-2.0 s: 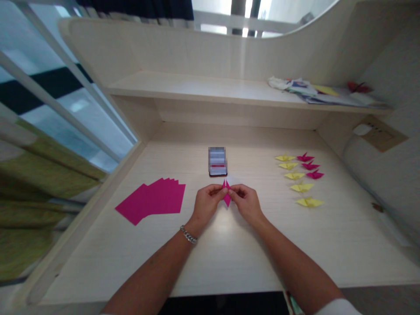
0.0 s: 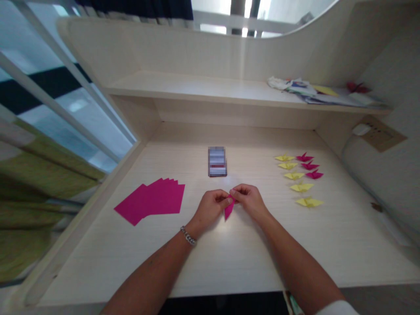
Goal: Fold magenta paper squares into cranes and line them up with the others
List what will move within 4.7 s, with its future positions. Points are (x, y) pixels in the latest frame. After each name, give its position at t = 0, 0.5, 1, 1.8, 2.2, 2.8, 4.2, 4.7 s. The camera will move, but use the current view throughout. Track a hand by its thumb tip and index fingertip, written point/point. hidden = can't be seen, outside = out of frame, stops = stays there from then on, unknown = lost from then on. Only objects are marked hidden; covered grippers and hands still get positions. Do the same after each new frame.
magenta paper crane: (229, 207) (228, 201) (224, 192) (230, 191) (228, 188) (228, 192) stops
left hand: (233, 199)/(234, 202) (230, 195)/(230, 197) (227, 190)/(225, 193) (228, 192)/(226, 191) (229, 194)/(225, 188) (230, 195)/(227, 192) (229, 197)/(226, 194) (229, 194)/(222, 190)
right hand: (230, 193)/(231, 195) (230, 190)/(229, 194) (224, 199)/(227, 201) (232, 189)/(234, 184) (230, 191)/(234, 188) (230, 194)/(230, 192) (230, 198)/(234, 195) (230, 193)/(236, 188)

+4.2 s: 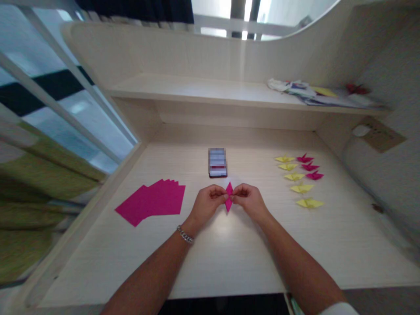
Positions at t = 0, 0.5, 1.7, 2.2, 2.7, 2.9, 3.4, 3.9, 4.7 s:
magenta paper crane: (229, 196) (228, 193) (230, 201) (229, 201) (229, 203) (228, 201) (227, 194) (229, 193) (230, 187)

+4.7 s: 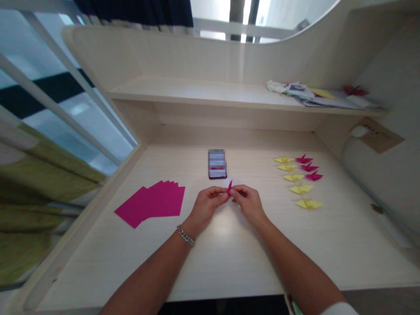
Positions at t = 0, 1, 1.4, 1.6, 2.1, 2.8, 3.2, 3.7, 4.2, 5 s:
magenta paper crane: (230, 188) (228, 187) (228, 187) (228, 187) (228, 187) (227, 190) (226, 191) (229, 197) (231, 202) (223, 196)

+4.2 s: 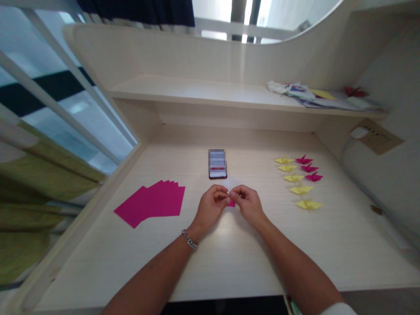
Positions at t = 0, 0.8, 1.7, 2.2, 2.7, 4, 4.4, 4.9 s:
magenta paper crane: (231, 202) (224, 196) (228, 196) (228, 198) (228, 199) (228, 201) (228, 199) (227, 196)
right hand: (231, 194)/(230, 196) (227, 197)/(227, 197) (232, 194)/(229, 190) (231, 196)/(229, 192) (231, 197)/(231, 194) (234, 202)/(232, 201) (233, 200)/(230, 199) (232, 199)/(227, 197)

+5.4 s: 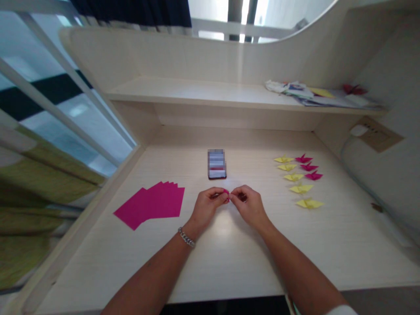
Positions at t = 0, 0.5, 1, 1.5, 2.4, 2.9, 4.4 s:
left hand: (229, 196)/(228, 193) (229, 196)/(229, 194) (229, 195)/(228, 194) (230, 195)/(229, 194) (230, 196)/(227, 191) (228, 196)/(225, 192) (221, 187)/(219, 189)
right hand: (231, 196)/(231, 196) (230, 196)/(229, 197) (230, 196)/(229, 195) (228, 195)/(229, 194) (232, 193)/(230, 195) (233, 190)/(232, 195) (237, 186)/(234, 189)

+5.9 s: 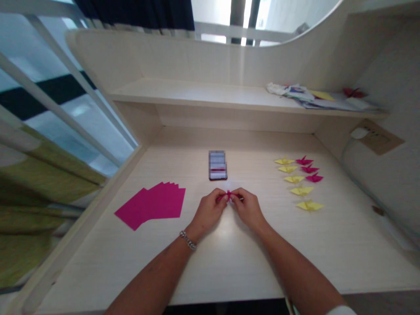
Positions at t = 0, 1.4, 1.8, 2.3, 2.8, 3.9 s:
right hand: (232, 196)/(229, 197) (234, 194)/(234, 198) (235, 193)/(235, 197) (231, 198)/(233, 203) (234, 195)/(235, 200) (240, 187)/(242, 195)

